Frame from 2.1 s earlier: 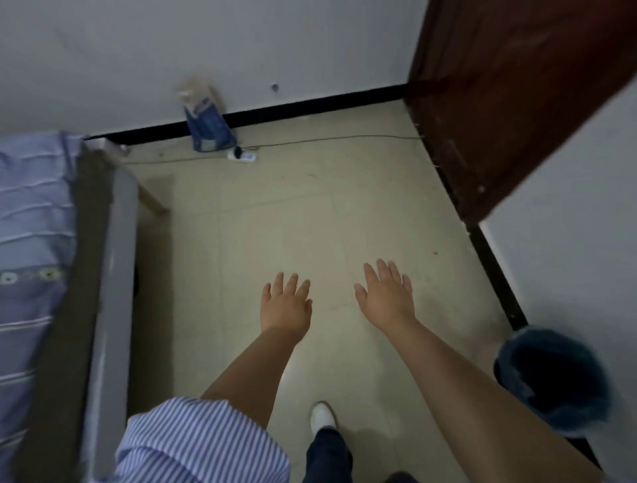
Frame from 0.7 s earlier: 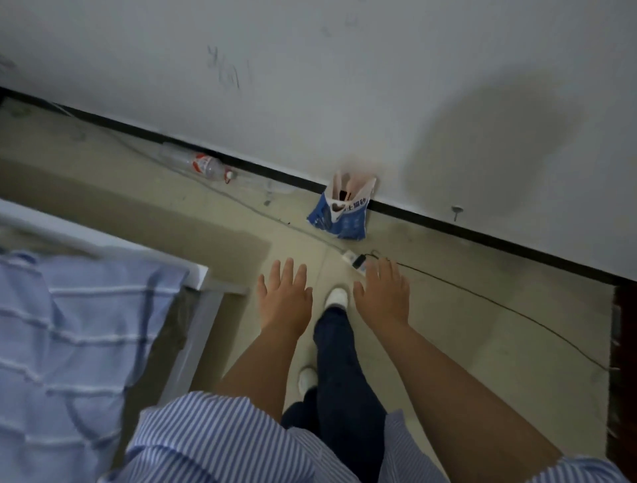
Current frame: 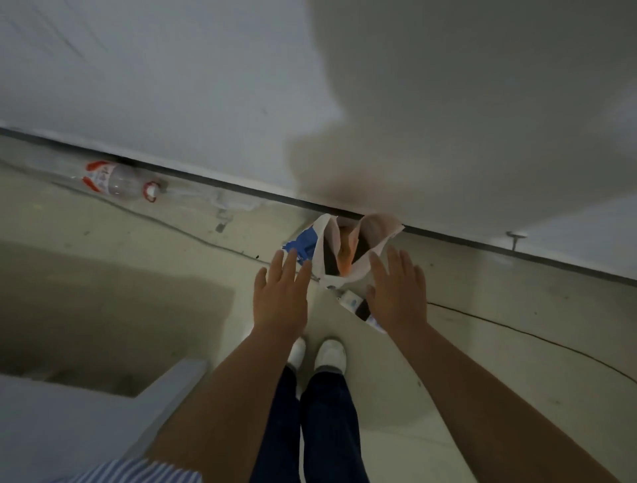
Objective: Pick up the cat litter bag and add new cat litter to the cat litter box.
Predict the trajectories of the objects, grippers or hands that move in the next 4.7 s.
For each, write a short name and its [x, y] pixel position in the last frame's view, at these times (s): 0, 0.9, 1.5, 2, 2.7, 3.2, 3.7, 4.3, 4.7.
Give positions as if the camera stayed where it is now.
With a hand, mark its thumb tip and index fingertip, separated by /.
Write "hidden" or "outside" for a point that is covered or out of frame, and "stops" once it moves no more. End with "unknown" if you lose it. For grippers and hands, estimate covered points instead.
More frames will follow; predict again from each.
blue, white and orange cat litter bag: [338, 249] [331, 271] [359, 402] outside outside outside outside outside outside
left hand: [302, 287]/[307, 247] [300, 255]/[303, 254] [390, 398]/[370, 393] outside unknown
right hand: [369, 287]/[374, 250] [383, 272]/[380, 268] outside outside unknown

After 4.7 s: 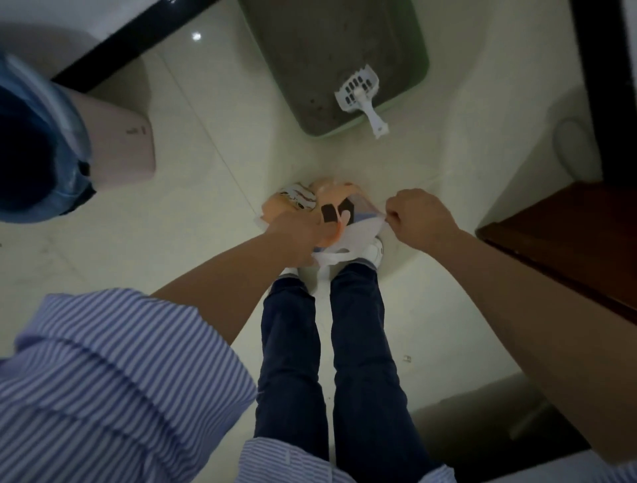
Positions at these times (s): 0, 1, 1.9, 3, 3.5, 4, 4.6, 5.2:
blue, white and orange cat litter bag: [333, 217] [382, 221] [400, 205] [511, 250] [396, 188] [406, 181] [392, 75] [396, 18]
left hand: [320, 251]/[332, 226] [359, 238]/[345, 261] [357, 135]/[326, 135] [558, 402]/[450, 375] [370, 186]/[343, 134] [355, 56]/[345, 57] outside outside
right hand: [389, 207]/[391, 211] [441, 278]/[433, 263] [460, 287]/[450, 300] [469, 329]/[484, 316] [445, 272]/[437, 287] [441, 276]/[449, 212] [413, 183]/[426, 214] [417, 122]/[406, 148]

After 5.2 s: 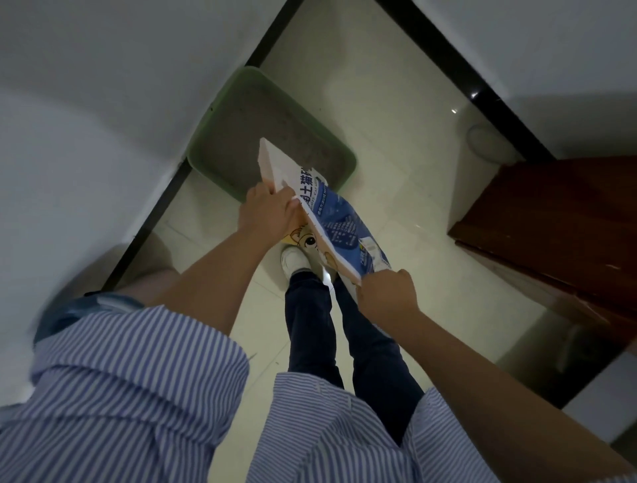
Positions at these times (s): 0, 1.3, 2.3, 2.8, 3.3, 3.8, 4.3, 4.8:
blue, white and orange cat litter bag: [328, 225] [313, 210] [310, 215] [313, 216] [329, 232] [324, 229] [333, 243] [367, 259]
left hand: [293, 195]/[286, 191] [292, 279]/[308, 256] [322, 252]/[336, 250] [273, 262]/[294, 255] [275, 275]/[298, 261] [269, 275]/[289, 260] [288, 254]/[301, 246] [306, 306]/[328, 290]
right hand: [365, 279]/[366, 285] [362, 264]/[372, 271] [386, 254]/[385, 250] [375, 265]/[376, 282] [386, 292]/[384, 284] [379, 283]/[378, 280] [388, 299]/[393, 291] [420, 317]/[430, 333]

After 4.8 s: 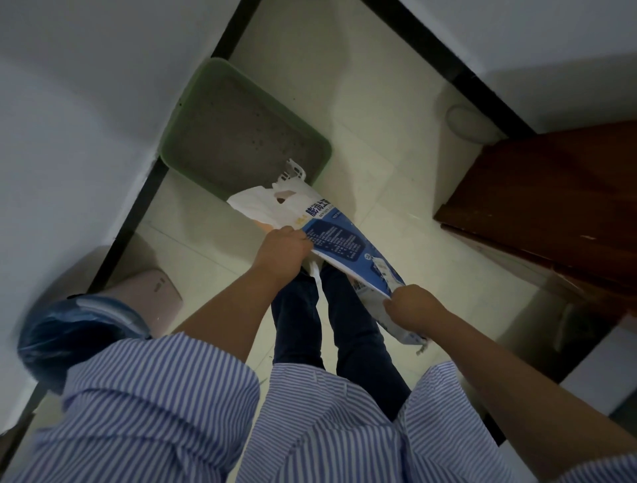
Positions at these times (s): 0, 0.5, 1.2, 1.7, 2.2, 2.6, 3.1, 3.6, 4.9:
blue, white and orange cat litter bag: [332, 243] [314, 238] [277, 226] [261, 174] [310, 211] [312, 246] [281, 221] [295, 232] [308, 235]
left hand: [274, 294]/[295, 276] [260, 281]/[277, 270] [232, 236]/[243, 230] [229, 191]/[239, 189] [271, 225]/[283, 219] [272, 255]/[283, 249] [244, 234]/[252, 231] [257, 251]/[264, 250] [233, 231]/[233, 219]
right hand: [390, 298]/[398, 313] [373, 292]/[379, 289] [331, 272]/[337, 282] [330, 224]/[335, 235] [373, 256]/[380, 259] [374, 290]/[379, 283] [346, 266]/[352, 273] [361, 267]/[367, 260] [375, 286]/[381, 283]

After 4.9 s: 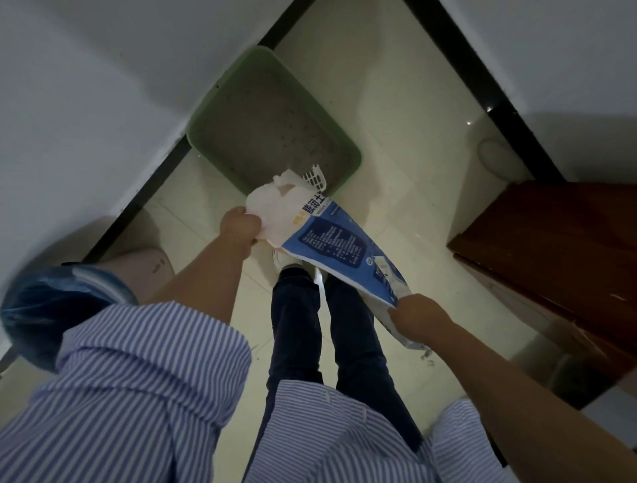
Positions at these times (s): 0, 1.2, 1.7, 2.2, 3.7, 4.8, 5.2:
blue, white and orange cat litter bag: [332, 245] [334, 242] [269, 279] [194, 408] outside outside outside
left hand: [257, 227]/[257, 215] [342, 238]/[349, 251] [262, 294]/[270, 292] [173, 414]/[186, 403] outside outside outside
right hand: [395, 310]/[399, 307] [394, 313]/[386, 319] [319, 243]/[278, 192] [230, 383]/[236, 372] outside outside outside

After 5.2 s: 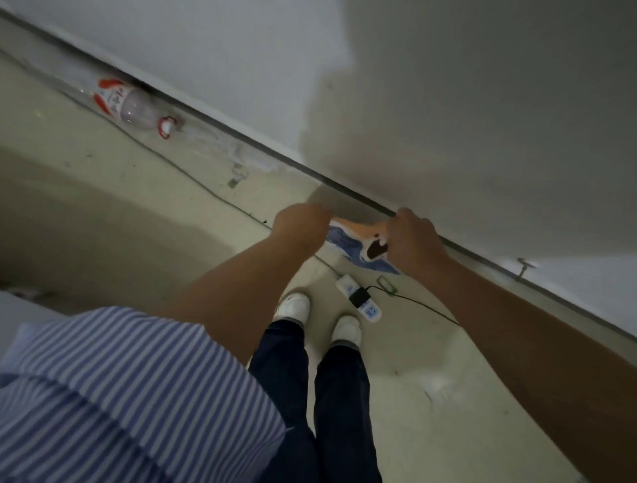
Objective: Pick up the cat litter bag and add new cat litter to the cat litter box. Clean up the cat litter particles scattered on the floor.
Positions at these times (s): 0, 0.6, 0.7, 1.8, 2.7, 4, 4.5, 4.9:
blue, white and orange cat litter bag: [356, 245] [377, 245] [392, 247] hidden hidden hidden hidden hidden
left hand: [316, 215]/[323, 205] [334, 269]/[343, 249] [363, 304]/[376, 276] outside outside outside outside outside
right hand: [384, 241]/[388, 226] [401, 287]/[401, 265] [424, 334]/[416, 322] outside outside outside outside outside

